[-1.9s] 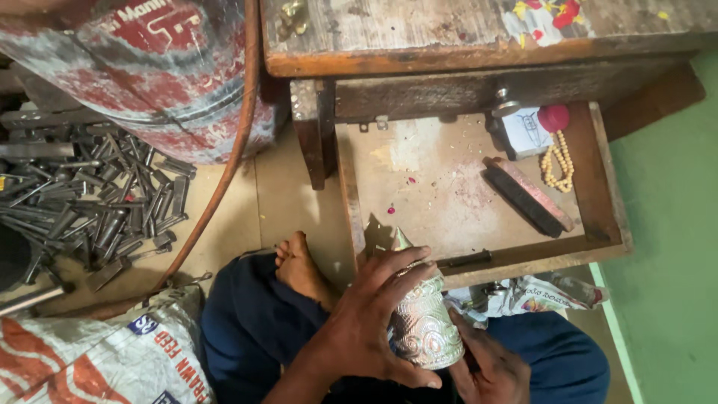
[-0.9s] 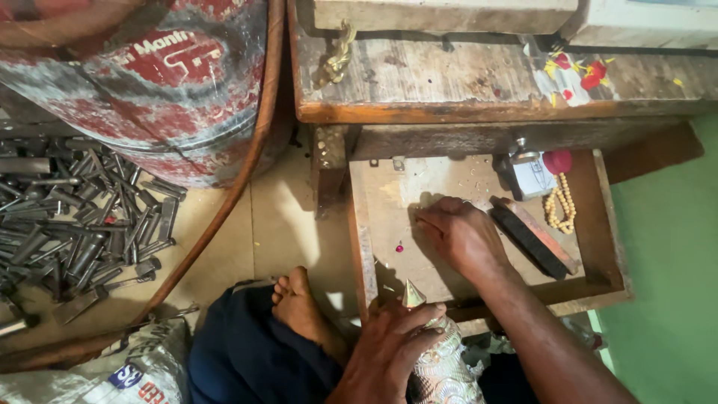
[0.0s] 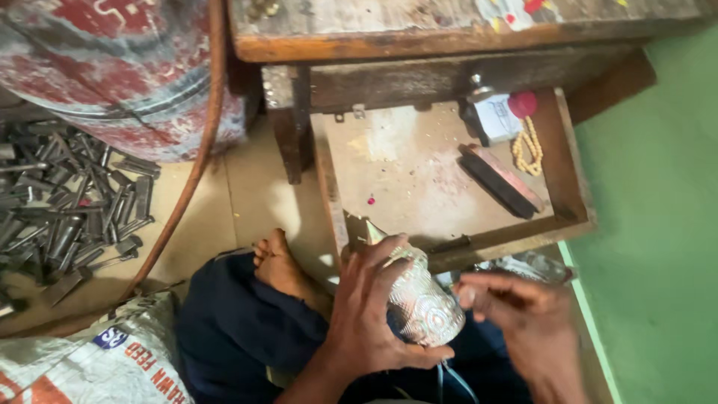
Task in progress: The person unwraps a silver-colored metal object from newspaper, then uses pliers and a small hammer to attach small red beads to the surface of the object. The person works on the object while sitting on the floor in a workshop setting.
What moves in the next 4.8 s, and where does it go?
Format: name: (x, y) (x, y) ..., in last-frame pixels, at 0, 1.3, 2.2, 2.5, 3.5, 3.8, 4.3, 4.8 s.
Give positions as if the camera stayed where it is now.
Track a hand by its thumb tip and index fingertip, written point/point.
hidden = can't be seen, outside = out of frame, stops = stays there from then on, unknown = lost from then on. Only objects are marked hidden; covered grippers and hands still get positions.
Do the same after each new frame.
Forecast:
small red bead: (458, 288) hidden (456, 327) (457, 326) (458, 324) (457, 321) (455, 314) (453, 311)
left hand: (445, 352)/(406, 258) (457, 347)/(425, 268) (456, 350)/(424, 268) (458, 348)/(426, 268) (463, 348)/(430, 269) (462, 348)/(450, 275) (455, 337)/(455, 298) (457, 336)/(455, 297)
right hand: (471, 292)/(467, 275) (454, 338)/(461, 323) (452, 342)/(463, 319) (449, 343)/(461, 322) (451, 337)/(461, 318) (452, 335)/(464, 316) (461, 339)/(470, 318) (463, 336)/(471, 318)

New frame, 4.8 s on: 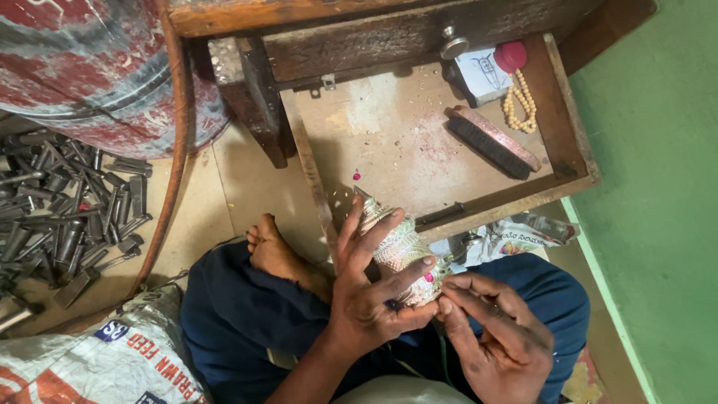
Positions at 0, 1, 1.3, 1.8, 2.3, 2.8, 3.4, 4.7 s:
small red bead: (429, 277) (450, 273) (451, 272) (447, 270) (434, 276) stops
left hand: (441, 302)/(433, 263) (443, 295)/(446, 257) (443, 287)/(445, 255) (447, 290)/(442, 255) (447, 297)/(424, 264) stops
right hand: (447, 302)/(453, 284) (455, 314)/(455, 287) (450, 311)/(451, 279) (455, 307)/(457, 277) (458, 293)/(451, 271) (456, 300)/(445, 275) (458, 296)/(454, 272) (467, 299)/(454, 273)

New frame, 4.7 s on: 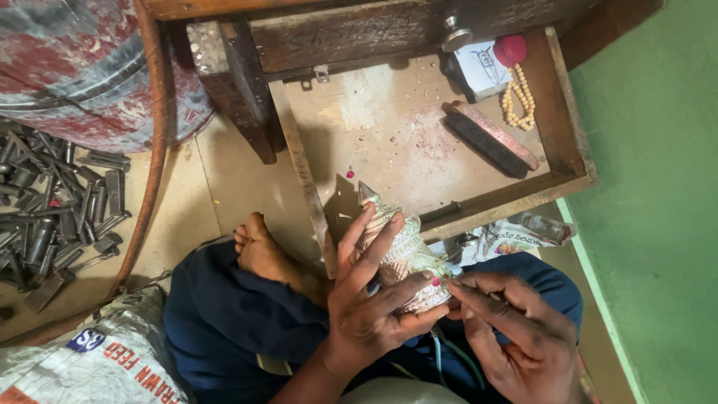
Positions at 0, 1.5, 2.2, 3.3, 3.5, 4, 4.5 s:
embossed silver crown-shaped ornament: (404, 258) (404, 261) (405, 263) (411, 264) (419, 258) (395, 254) (408, 262)
small red bead: (435, 282) (418, 255) (423, 256) (413, 255) (412, 254) (415, 255) (419, 256)
small yellow-handled tapping tool: hidden hidden hidden outside outside (576, 397) (624, 348)
left hand: (445, 309)/(431, 275) (424, 289)/(415, 246) (430, 287)/(419, 247) (420, 288)/(415, 250) (418, 284)/(407, 247) (388, 268)/(385, 226) (424, 291)/(416, 252)
right hand: (468, 309)/(456, 282) (454, 271)/(437, 248) (456, 277)/(437, 252) (633, 299)/(622, 277) outside/(708, 339) outside (606, 343)/(617, 319)

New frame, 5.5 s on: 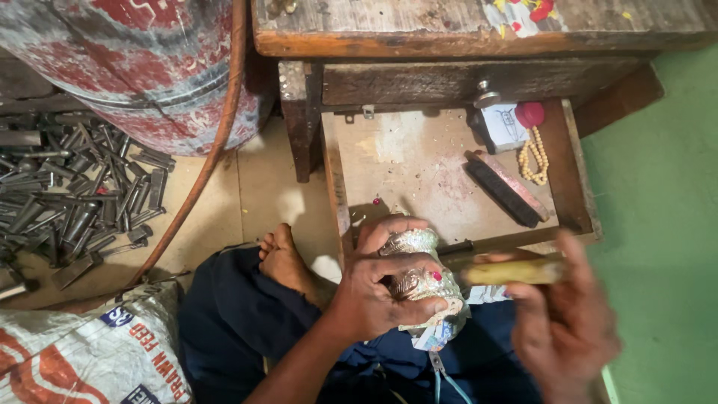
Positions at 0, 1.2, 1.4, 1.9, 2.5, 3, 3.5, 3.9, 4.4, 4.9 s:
embossed silver crown-shaped ornament: (420, 277) (420, 274) (423, 274) (417, 263) (412, 266) stops
small yellow-handled tapping tool: (514, 273) (533, 276) (544, 294) (539, 314) (469, 279) (455, 283) (437, 293) (477, 290) (484, 262) (482, 263)
left hand: (440, 310)/(436, 272) (442, 313)/(436, 271) (447, 313)/(438, 274) (456, 303)/(438, 265) (451, 300)/(429, 262) stops
right hand: (518, 282)/(559, 238) (536, 286)/(587, 235) (541, 303)/(595, 258) (534, 329)/(600, 296) (489, 286)/(512, 257) (495, 285)/(495, 261) (467, 289)/(469, 267) (510, 292)/(511, 269) (504, 274)/(540, 222) (497, 275)/(526, 220)

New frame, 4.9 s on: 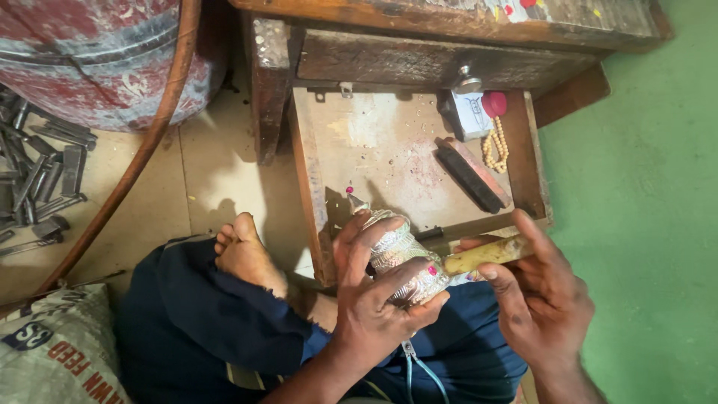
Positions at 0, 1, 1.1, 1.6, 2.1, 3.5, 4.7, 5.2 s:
small yellow-handled tapping tool: (487, 255) (489, 268) (500, 266) (507, 254) (497, 253) (461, 285) (494, 264) (478, 264)
right hand: (492, 265)/(522, 210) (493, 280)/(529, 233) (494, 278)/(532, 230) (515, 260)/(550, 210) (500, 261)/(537, 213) (461, 290)/(490, 269) (498, 276)/(533, 225) (487, 267)/(521, 218)

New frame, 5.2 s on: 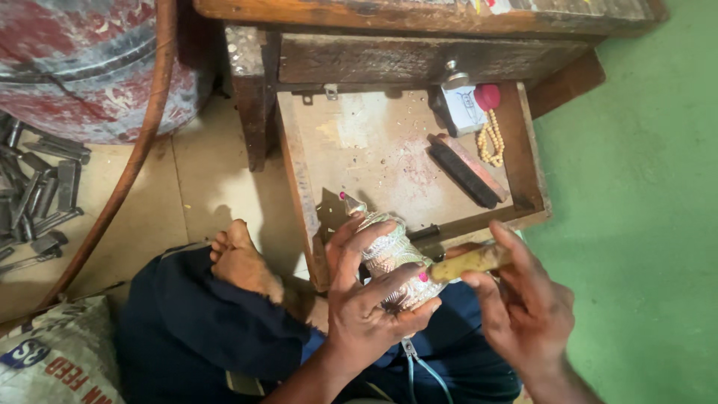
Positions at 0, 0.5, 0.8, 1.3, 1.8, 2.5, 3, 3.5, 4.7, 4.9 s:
embossed silver crown-shaped ornament: (395, 261) (396, 262) (396, 261) (397, 262) (397, 265) (400, 266) (409, 267) (404, 269) (483, 369) (482, 369)
small red bead: (423, 276) (423, 278) (423, 278) (422, 281) (421, 289) (422, 285) (417, 278) (406, 287) (470, 353) (472, 354)
small yellow-handled tapping tool: (469, 264) (487, 267) (495, 255) (487, 266) (473, 275) (457, 277) (452, 275) (450, 287) (517, 369) (510, 367)
left hand: (435, 300)/(418, 268) (431, 300)/(417, 267) (430, 302)/(419, 266) (428, 308)/(418, 272) (426, 316)/(418, 278) (419, 317)/(423, 275) (429, 309)/(412, 253) (410, 317)/(382, 272) (466, 364)/(469, 349) (465, 364)/(468, 349)
right hand: (479, 267)/(511, 215) (498, 280)/(531, 233) (490, 265)/(523, 217) (490, 277)/(522, 232) (461, 302)/(446, 277) (437, 315)/(432, 285) (435, 314)/(428, 281) (424, 322)/(422, 287) (497, 393)/(496, 370) (496, 393)/(493, 369)

